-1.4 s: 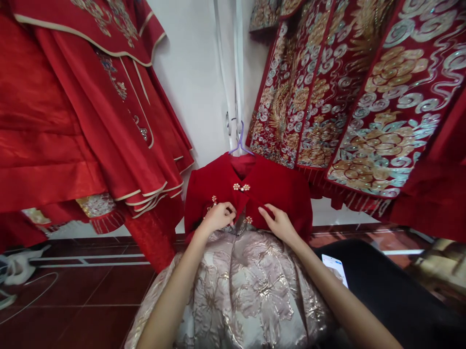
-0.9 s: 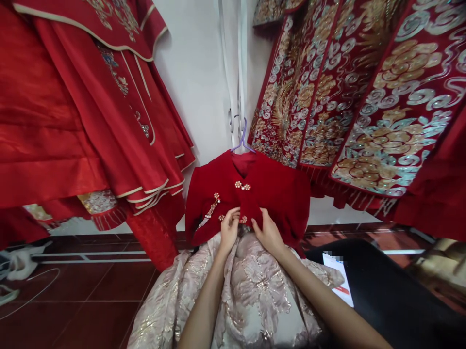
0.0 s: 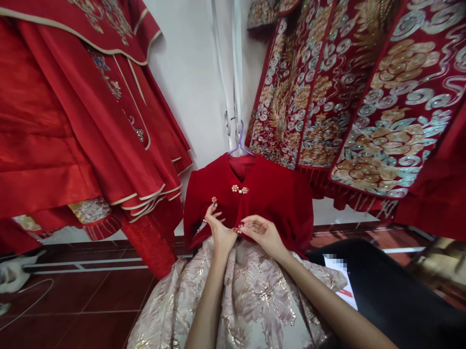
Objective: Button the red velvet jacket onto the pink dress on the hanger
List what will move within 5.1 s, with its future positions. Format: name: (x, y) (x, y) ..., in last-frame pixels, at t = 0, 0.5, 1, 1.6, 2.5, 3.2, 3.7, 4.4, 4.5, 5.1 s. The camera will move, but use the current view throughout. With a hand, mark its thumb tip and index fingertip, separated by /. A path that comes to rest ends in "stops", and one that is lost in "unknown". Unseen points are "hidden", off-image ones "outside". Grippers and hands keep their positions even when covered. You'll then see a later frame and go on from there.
left hand: (239, 222)/(216, 205) (221, 207)/(217, 202) (219, 207)/(218, 202) (226, 236)/(213, 221) (237, 243)/(241, 249) (233, 241)/(229, 236) stops
right hand: (243, 231)/(243, 224) (228, 201)/(226, 199) (225, 202)/(222, 199) (240, 226)/(233, 216) (256, 229)/(255, 224) (238, 237)/(235, 233) (237, 238)/(228, 237) (234, 236)/(227, 232) (234, 235)/(227, 232) (245, 236)/(241, 233)

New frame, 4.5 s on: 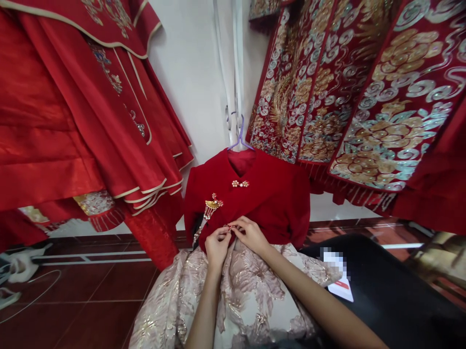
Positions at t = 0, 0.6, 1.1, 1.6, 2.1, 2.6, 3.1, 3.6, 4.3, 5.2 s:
red velvet jacket: (248, 195) (248, 195) (248, 195) (248, 195) (248, 195) (247, 195) (249, 194) (248, 196) (244, 181) (196, 226)
pink floral brocade dress: (236, 292) (236, 292) (236, 292) (236, 292) (236, 292) (236, 292) (236, 292) (236, 292) (236, 292) (245, 261)
left hand: (229, 232)/(229, 229) (231, 233)/(226, 228) (233, 232)/(229, 233) (232, 231)/(230, 230) (236, 232)/(235, 234) (222, 202)/(221, 200) (243, 185)/(243, 182) (244, 185)/(245, 187) (211, 172)/(212, 169) (207, 176)/(202, 179)
right hand: (234, 228)/(227, 226) (244, 229)/(241, 226) (238, 232)/(234, 225) (240, 231)/(235, 227) (240, 234)/(239, 230) (242, 235)/(242, 232) (244, 235)/(244, 233) (244, 231)/(244, 227) (239, 190)/(263, 173) (284, 170)/(284, 161)

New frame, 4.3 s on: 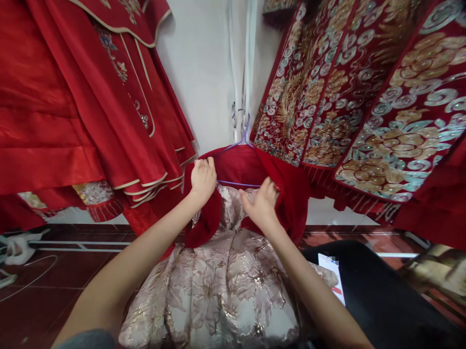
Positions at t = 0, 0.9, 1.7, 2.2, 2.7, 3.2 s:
red velvet jacket: (246, 179) (195, 222) stops
pink floral brocade dress: (233, 279) (242, 263) (239, 263) (244, 260) (245, 261) (240, 263)
left hand: (213, 169)/(213, 165) (208, 173)/(203, 175) (203, 186)/(205, 183) (215, 174)/(212, 175) unknown
right hand: (240, 188)/(265, 173) (287, 171)/(288, 162) (294, 211)/(292, 209) (312, 186)/(315, 167) (309, 181)/(309, 164) (286, 167)/(286, 162)

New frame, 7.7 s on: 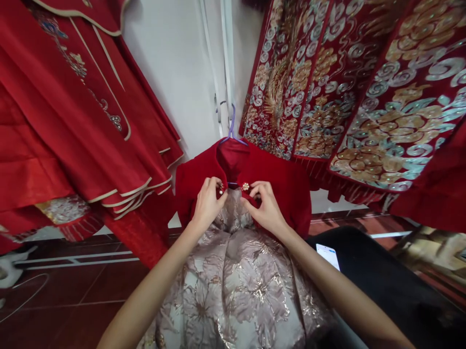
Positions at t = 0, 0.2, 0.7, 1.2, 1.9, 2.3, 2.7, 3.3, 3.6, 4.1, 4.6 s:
red velvet jacket: (244, 182) (243, 183) (241, 187) (240, 188) (240, 188) (240, 187) (241, 188) (240, 186) (240, 196) stops
left hand: (225, 192)/(223, 187) (226, 193)/(220, 186) (227, 191)/(226, 189) (230, 192)/(231, 191) (231, 194)/(232, 194) (233, 192)/(234, 194) (224, 217)/(221, 205) (210, 224)/(209, 226) (243, 238)/(243, 237) (230, 227)/(227, 217) (219, 214)/(211, 203)
right hand: (243, 200)/(250, 198) (245, 200)/(247, 177) (237, 193)/(233, 188) (238, 186)/(231, 183) (235, 190)/(236, 175) (235, 189)/(235, 174) (243, 227)/(242, 201) (270, 199)/(268, 196) (243, 232)/(242, 222) (231, 219)/(230, 211) (228, 215)/(226, 209)

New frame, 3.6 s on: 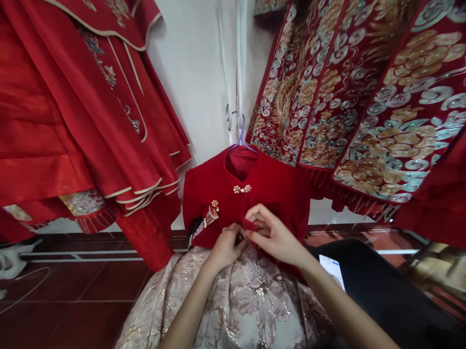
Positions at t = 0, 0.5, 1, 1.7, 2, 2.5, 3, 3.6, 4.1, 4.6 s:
left hand: (247, 239)/(247, 239) (235, 228)/(232, 218) (225, 215)/(217, 204) (224, 213)/(216, 203) (219, 210)/(214, 202) (217, 206)/(213, 201) (216, 204)/(214, 199) (216, 225)/(216, 220) (223, 241)/(221, 238) (223, 238)/(223, 235)
right hand: (249, 231)/(248, 221) (236, 220)/(235, 213) (233, 216)/(232, 210) (224, 213)/(228, 209) (226, 207)/(227, 206) (221, 200)/(218, 200) (221, 200)/(217, 200) (240, 208)/(234, 208) (241, 231)/(239, 224) (242, 235)/(240, 233)

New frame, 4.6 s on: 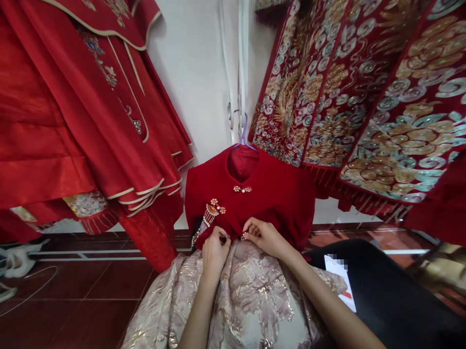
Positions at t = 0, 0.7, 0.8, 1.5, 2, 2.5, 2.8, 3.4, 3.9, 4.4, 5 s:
left hand: (226, 238)/(227, 236) (230, 232)/(228, 228) (229, 232)/(227, 228) (228, 233)/(228, 230) (230, 236)/(227, 230) (230, 233)/(228, 233) (231, 233)/(228, 234) (217, 205)/(218, 204) (219, 203)/(221, 203) (245, 189)/(243, 186) (236, 179)/(238, 173)
right hand: (246, 236)/(244, 234) (233, 227)/(227, 227) (233, 228)/(227, 227) (232, 229)/(227, 225) (239, 230)/(233, 227) (238, 231)/(233, 226) (237, 234)/(232, 229) (246, 233)/(242, 217) (248, 233)/(245, 215) (248, 230)/(248, 222) (234, 192)/(240, 173)

